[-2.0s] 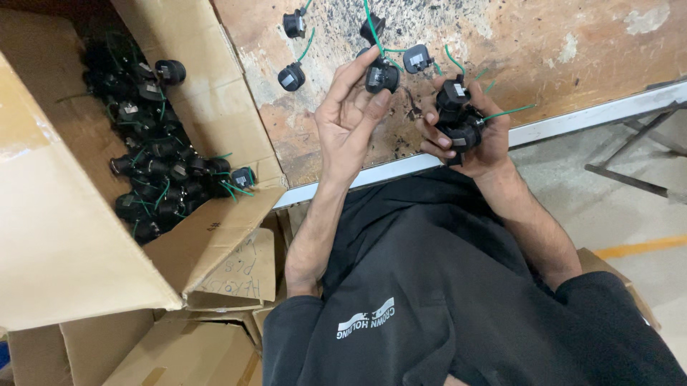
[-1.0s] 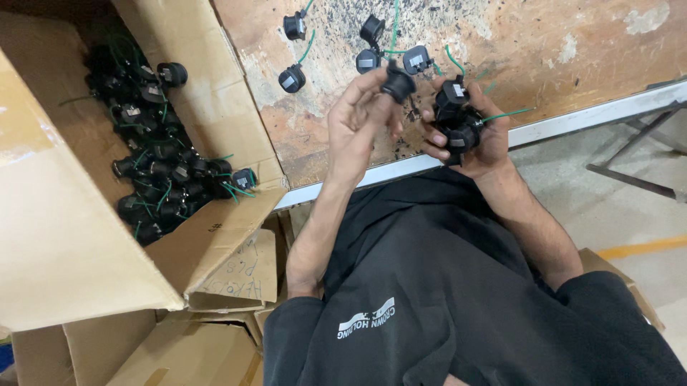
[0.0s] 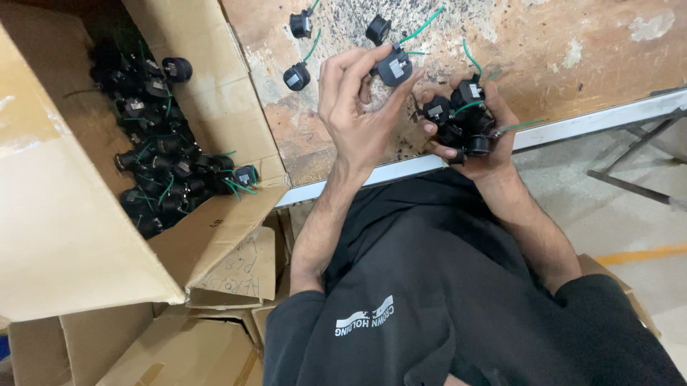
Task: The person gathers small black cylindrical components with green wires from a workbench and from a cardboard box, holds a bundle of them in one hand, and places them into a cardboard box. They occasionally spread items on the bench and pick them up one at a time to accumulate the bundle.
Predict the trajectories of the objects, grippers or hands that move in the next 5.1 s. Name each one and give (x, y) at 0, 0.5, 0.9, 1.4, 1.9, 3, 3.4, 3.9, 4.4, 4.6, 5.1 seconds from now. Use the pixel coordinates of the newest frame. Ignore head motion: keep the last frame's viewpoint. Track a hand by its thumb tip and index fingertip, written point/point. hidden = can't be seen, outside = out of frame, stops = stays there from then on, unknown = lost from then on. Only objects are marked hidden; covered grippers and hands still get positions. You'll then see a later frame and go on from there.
bundle of black components with green wires: (460, 121) (461, 121) (461, 121) (461, 121) (461, 119) (458, 113) (458, 112) (458, 113) (456, 103) stops
black cylindrical component with green wire: (394, 68) (381, 63) (379, 46) (394, 59) (440, 87) (440, 79) (440, 79) (440, 80) hidden hidden hidden
black cylindrical component with green wire: (372, 61) (372, 61) (372, 61) (372, 61) (372, 61) (391, 68) (381, 47) (391, 75) (426, 85) stops
black cylindrical component with green wire: (378, 29) (378, 29) (378, 29) (378, 29) (378, 29) (378, 29) (378, 29) (378, 29) (383, 31) (368, 44) (369, 53)
left hand: (414, 78)/(385, 50) (403, 73)/(372, 47) (375, 68)/(365, 41) (372, 70)/(391, 37) (436, 105)/(427, 76) (399, 83)/(364, 50) (369, 71)/(365, 28) (410, 89)/(390, 45) (359, 64)/outside (366, 54)/outside (381, 59)/(327, 31)
right hand: (496, 82)/(458, 86) (495, 84)/(460, 84) (495, 86)/(459, 84) (496, 86)/(458, 85) (495, 83)/(442, 84) (496, 77)/(456, 63) (498, 77)/(456, 63) (498, 79)/(456, 62) (504, 70)/(461, 52) stops

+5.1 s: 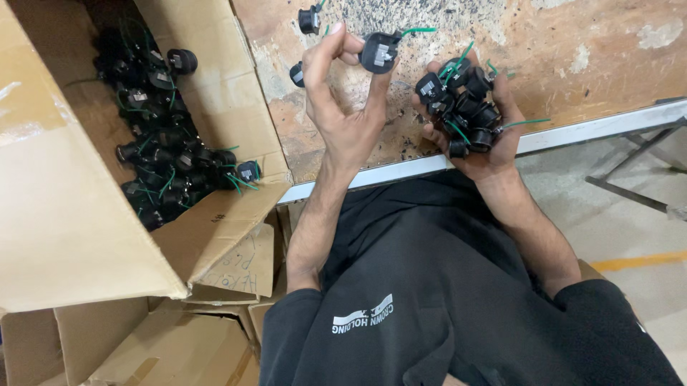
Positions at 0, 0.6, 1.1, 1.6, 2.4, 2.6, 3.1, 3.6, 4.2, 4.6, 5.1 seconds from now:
black cylindrical component with green wire: (379, 53) (353, 42) (367, 57) (420, 120) (422, 118) (422, 118) (421, 118) (421, 118) (418, 117) hidden hidden
black cylindrical component with green wire: (298, 74) (298, 74) (298, 74) (302, 72) (377, 43) (371, 45) (380, 45) (384, 44) (439, 111) (432, 112) (432, 113)
black cylindrical component with green wire: (309, 20) (309, 20) (309, 20) (309, 20) (309, 20) (309, 20) (309, 20) (309, 20) (309, 20) (355, 13) (403, 49)
left hand: (389, 59)/(337, 29) (320, 49)/(366, 42) (352, 57)/(381, 66) (330, 88)/(316, 66) (392, 56)/(364, 26) (393, 59)/(365, 24) (370, 68)/(369, 32) (370, 63)/(364, 12) (369, 37)/(376, 9) (366, 36)/(356, 20) (410, 65)/(387, 27)

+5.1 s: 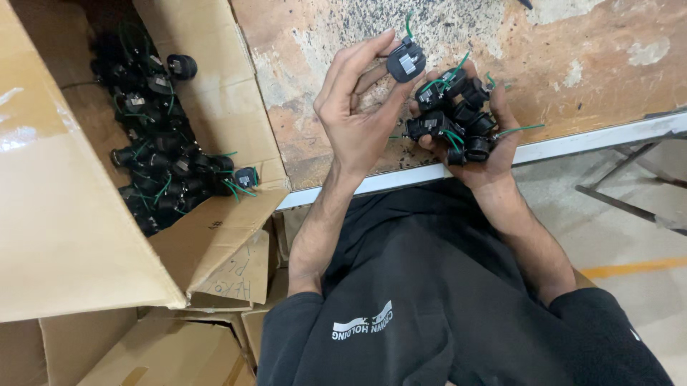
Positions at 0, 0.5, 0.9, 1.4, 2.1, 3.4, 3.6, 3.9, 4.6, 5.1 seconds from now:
bundle of black components with green wires: (454, 116) (455, 116) (454, 116) (453, 116) (455, 116) outside outside stops
black cylindrical component with green wire: (406, 62) (398, 58) (393, 44) (393, 46) (416, 74) hidden hidden hidden hidden hidden
large open cardboard box: (123, 157) (123, 157) (123, 157) (123, 157) (123, 157) (123, 157) (123, 157) (123, 157) (123, 157) (110, 218)
left hand: (411, 76)/(390, 40) (410, 72)/(390, 38) (394, 72)/(380, 40) (386, 72)/(380, 32) (418, 94)/(401, 54) (345, 148)/(341, 142) (338, 151)/(333, 147) (342, 151)/(336, 146) (348, 155)/(340, 162) (327, 160)/(316, 156)

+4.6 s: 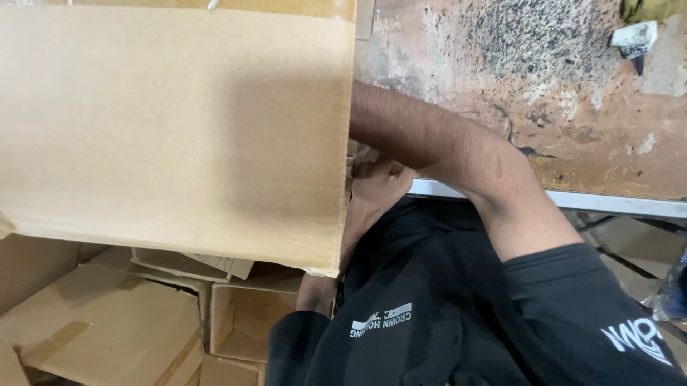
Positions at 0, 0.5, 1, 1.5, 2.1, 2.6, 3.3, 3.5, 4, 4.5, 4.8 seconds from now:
large open cardboard box: (182, 134) (199, 145) (184, 134) (237, 191) (361, 161) (377, 112) (406, 87) (411, 84) (413, 79) (412, 75) (455, 68)
left hand: (417, 156)/(406, 160) (417, 156)/(415, 148) (420, 158)/(419, 152) (413, 163)/(429, 174) (432, 159)/(448, 151) (453, 174)/(464, 160) (471, 177)/(490, 190) (469, 178)/(495, 185) (471, 189)/(496, 188) (459, 181)/(482, 186) (456, 200)/(472, 206)
right hand: (291, 123)/(269, 100) (299, 96)/(284, 53) (399, 17)/outside (351, 132)/(320, 49) (490, 131)/(458, 49) (522, 126)/(488, 54) (580, 116)/(536, 41) (592, 115)/(539, 54) (603, 95)/(562, 65) (597, 107)/(594, 58) (590, 102)/(572, 61)

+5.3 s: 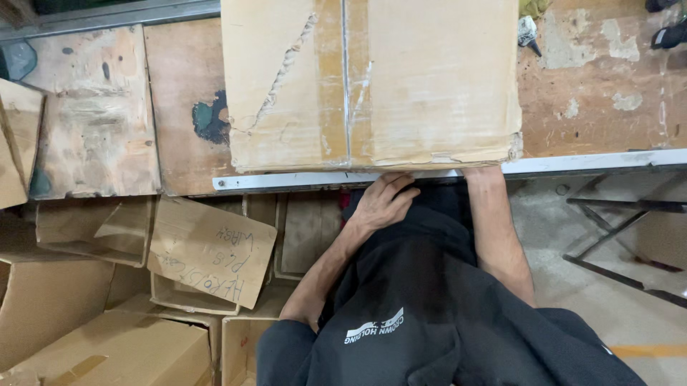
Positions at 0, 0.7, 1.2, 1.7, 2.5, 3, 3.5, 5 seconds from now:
large open cardboard box: (372, 84) (246, 95) (169, 124) (208, 121) stops
black cylindrical component with green wire: hidden (452, 90) (452, 90) (452, 90) (470, 90) (468, 108) (466, 87) (496, 80)
left hand: (417, 189)/(424, 185) (390, 180)/(378, 177) (373, 187)/(333, 157) (409, 170)/(347, 124) (416, 132)/(370, 82) (456, 126)/(454, 86) (458, 102)/(451, 59) (425, 112)/(414, 92)
right hand: (496, 87)/(469, 63) (378, 87)/(380, 44) (194, 126)/(200, 73) (347, 143)/(342, 116) (463, 103)/(482, 75) (470, 126)/(483, 97) (467, 110)/(478, 84) (491, 99)/(524, 63)

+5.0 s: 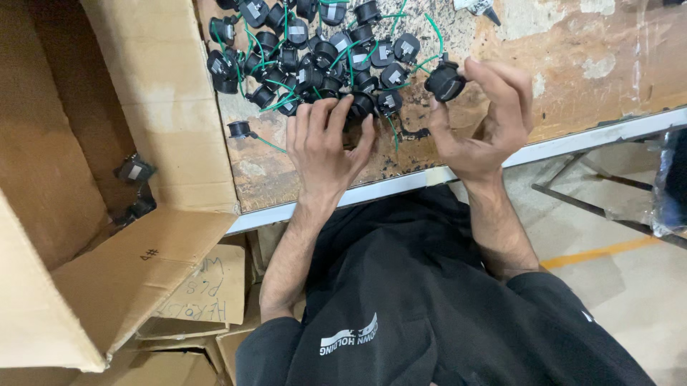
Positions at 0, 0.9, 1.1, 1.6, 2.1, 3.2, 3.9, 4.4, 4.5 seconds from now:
black cylindrical component with green wire: (444, 81) (446, 128) (439, 133) (453, 128) (449, 132) (441, 141) stops
black cylindrical component with green wire: (360, 106) (404, 109) (404, 111) (450, 81) (439, 78) (447, 117) (428, 124) (440, 101) hidden
black cylindrical component with green wire: hidden hidden hidden (322, 140) hidden (370, 127) (391, 125) (420, 101) (427, 102)
left hand: (368, 116)/(349, 96) (397, 130)/(387, 99) (395, 129)/(388, 102) (334, 157)/(311, 138) (335, 150)/(329, 145) (343, 136)/(323, 132) (349, 117)/(322, 105) (328, 145)/(309, 112) (327, 144)/(309, 113)
right hand: (442, 98)/(476, 64) (416, 124)/(420, 96) (401, 132)/(424, 97) (481, 85)/(434, 80) (457, 91)/(441, 70) (418, 133)/(432, 102) (394, 140)/(404, 114) (436, 115)/(426, 80) (452, 108)/(429, 80)

